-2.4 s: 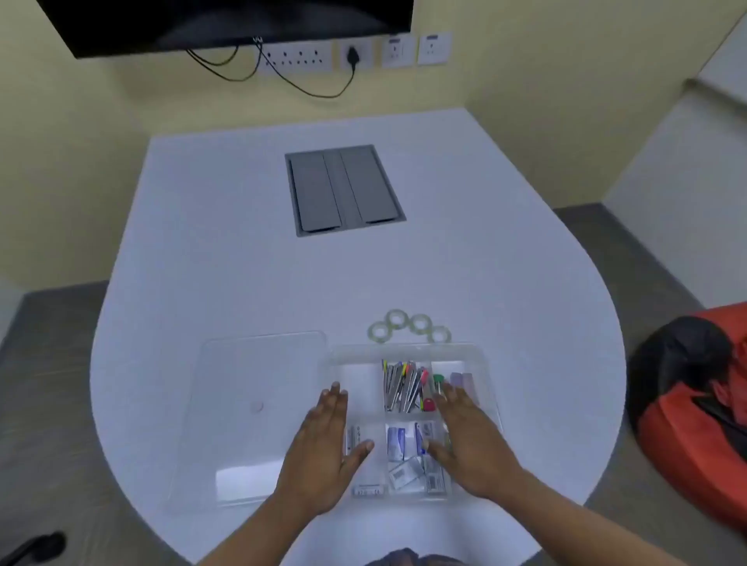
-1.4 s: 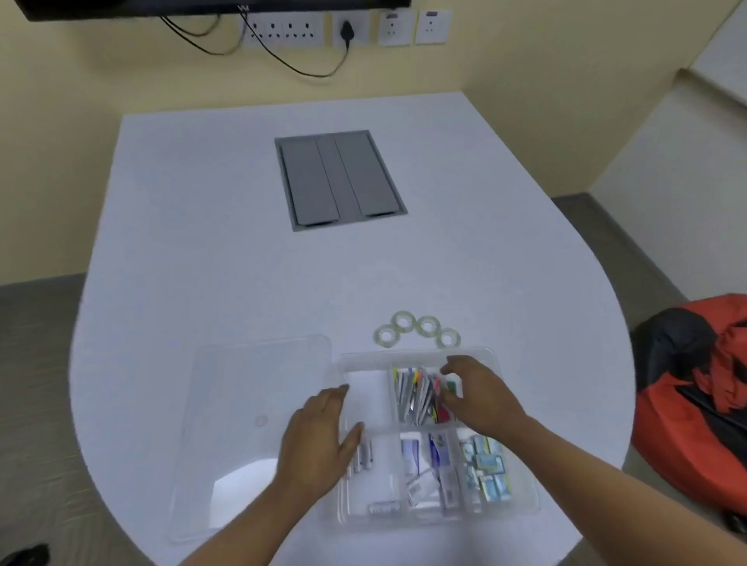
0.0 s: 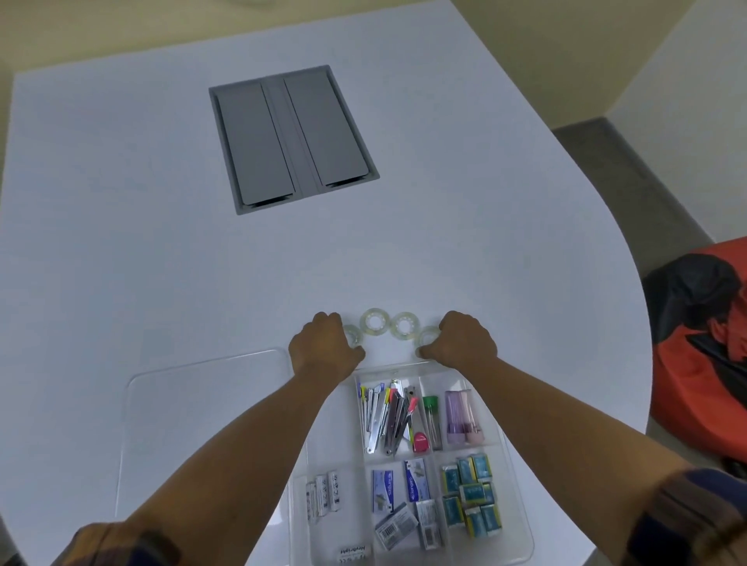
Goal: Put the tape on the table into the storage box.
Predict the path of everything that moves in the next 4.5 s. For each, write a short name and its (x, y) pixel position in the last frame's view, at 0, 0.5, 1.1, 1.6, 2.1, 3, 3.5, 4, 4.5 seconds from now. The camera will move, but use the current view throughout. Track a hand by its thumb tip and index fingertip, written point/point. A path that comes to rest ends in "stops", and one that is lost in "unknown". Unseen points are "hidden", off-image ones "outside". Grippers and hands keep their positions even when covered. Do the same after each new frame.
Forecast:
clear tape roll: (351, 336) (318, 371) (330, 405) (325, 411) (321, 416) stops
clear tape roll: (427, 337) (421, 345) (426, 323) (360, 420) (340, 438) stops
clear tape roll: (405, 326) (405, 326) (405, 326) (405, 326) (405, 326) (399, 324) (402, 322) (326, 417) (316, 437)
left hand: (359, 345)/(338, 332) (332, 385)/(311, 357) (326, 419)/(315, 402) (311, 436)/(310, 426) (264, 442)/(249, 412) (272, 451)/(245, 414) stops
right hand: (416, 352)/(441, 337) (421, 350)/(441, 330) (412, 339)/(438, 318) (361, 446)/(359, 429) (343, 453)/(345, 440) (394, 335)/(401, 308) (401, 333)/(415, 310) (346, 438)/(346, 418) (327, 444)/(333, 427)

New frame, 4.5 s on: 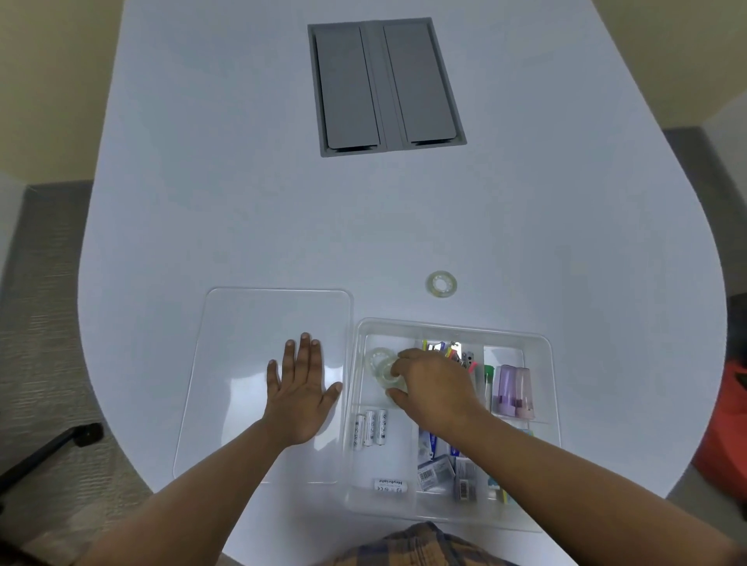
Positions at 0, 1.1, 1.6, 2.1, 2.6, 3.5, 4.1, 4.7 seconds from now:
clear tape roll: (391, 371) (369, 385) (369, 385) (369, 385) (369, 385) (369, 385) (363, 387) (367, 373)
clear tape roll: (441, 284) (423, 270) (390, 378) (389, 371) (395, 381) (392, 384) hidden hidden
left hand: (338, 381)/(311, 342) (346, 399)/(311, 340) (350, 409)/(313, 339) (349, 407)/(312, 339) (359, 369)/(346, 349) (343, 409)/(301, 356) stops
right hand: (387, 385)/(392, 372) (415, 287)/(426, 251) (381, 396)/(383, 379) (389, 380)/(388, 360) (396, 385)/(394, 372) (395, 383)/(392, 362) (358, 393)/(365, 372) (385, 368)/(376, 364)

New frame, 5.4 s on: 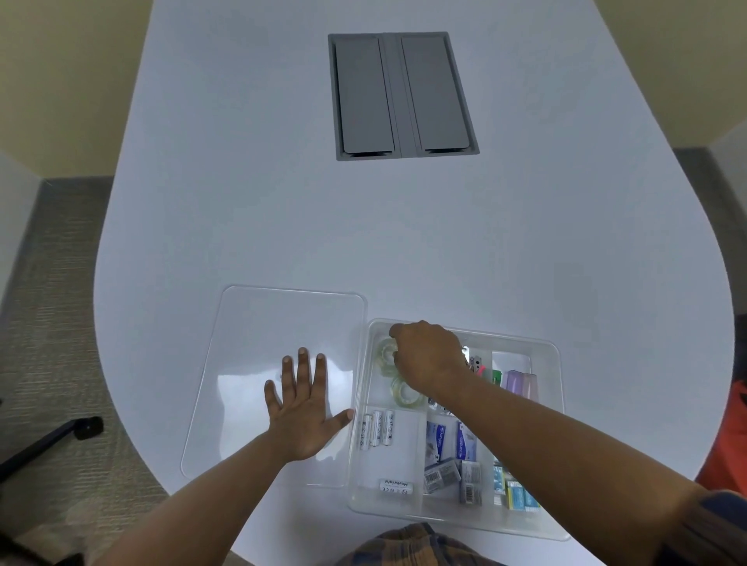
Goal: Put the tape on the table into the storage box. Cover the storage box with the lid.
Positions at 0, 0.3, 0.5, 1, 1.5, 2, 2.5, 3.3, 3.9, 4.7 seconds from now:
clear plastic lid: (281, 383) (281, 383) (281, 383) (281, 383) (281, 383) (281, 383) (281, 381) (254, 400) (529, 465) (466, 434)
left hand: (352, 408)/(311, 355) (352, 408)/(313, 355) (352, 409)/(312, 355) (351, 409)/(312, 356) (350, 409)/(312, 356) (345, 405)/(313, 354) (222, 438)/(164, 441) (175, 457)/(174, 442) outside (348, 477)/(341, 449)
right hand: (414, 355)/(402, 348) (400, 369)/(391, 362) (394, 375)/(393, 367) (398, 377)/(394, 366) (417, 384)/(413, 357) (441, 460)/(432, 396) (437, 461)/(435, 396) (432, 461)/(444, 396) (690, 420)/(621, 419) (582, 497)/(577, 461)

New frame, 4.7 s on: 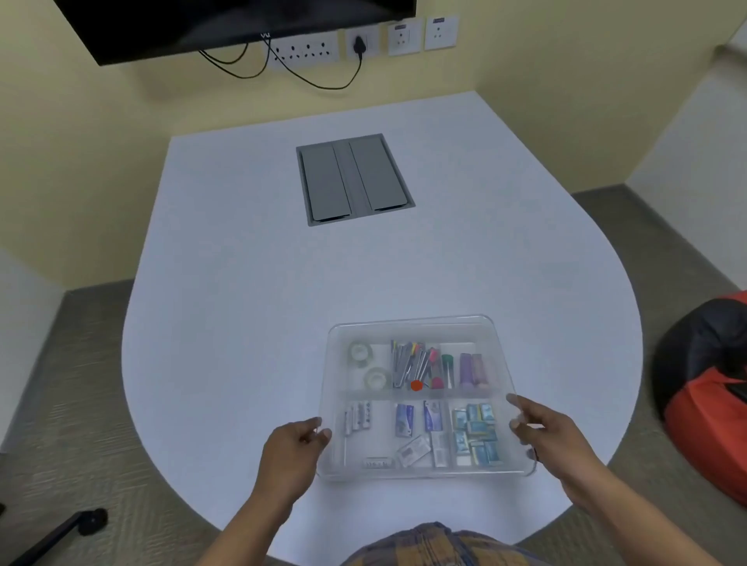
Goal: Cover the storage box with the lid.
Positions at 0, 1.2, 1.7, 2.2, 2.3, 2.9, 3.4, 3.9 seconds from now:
left hand: (326, 429)/(321, 416) (349, 441)/(318, 389) (343, 460)/(342, 364) (345, 461)/(343, 363) (346, 461)/(342, 362) (354, 402)/(345, 332) (382, 382)/(348, 330) (375, 381)/(344, 334)
right hand: (512, 421)/(505, 397) (497, 427)/(511, 385) (502, 452)/(487, 359) (504, 457)/(487, 362) (503, 456)/(487, 361) (477, 394)/(484, 325) (461, 385)/(483, 326) (461, 387)/(479, 329)

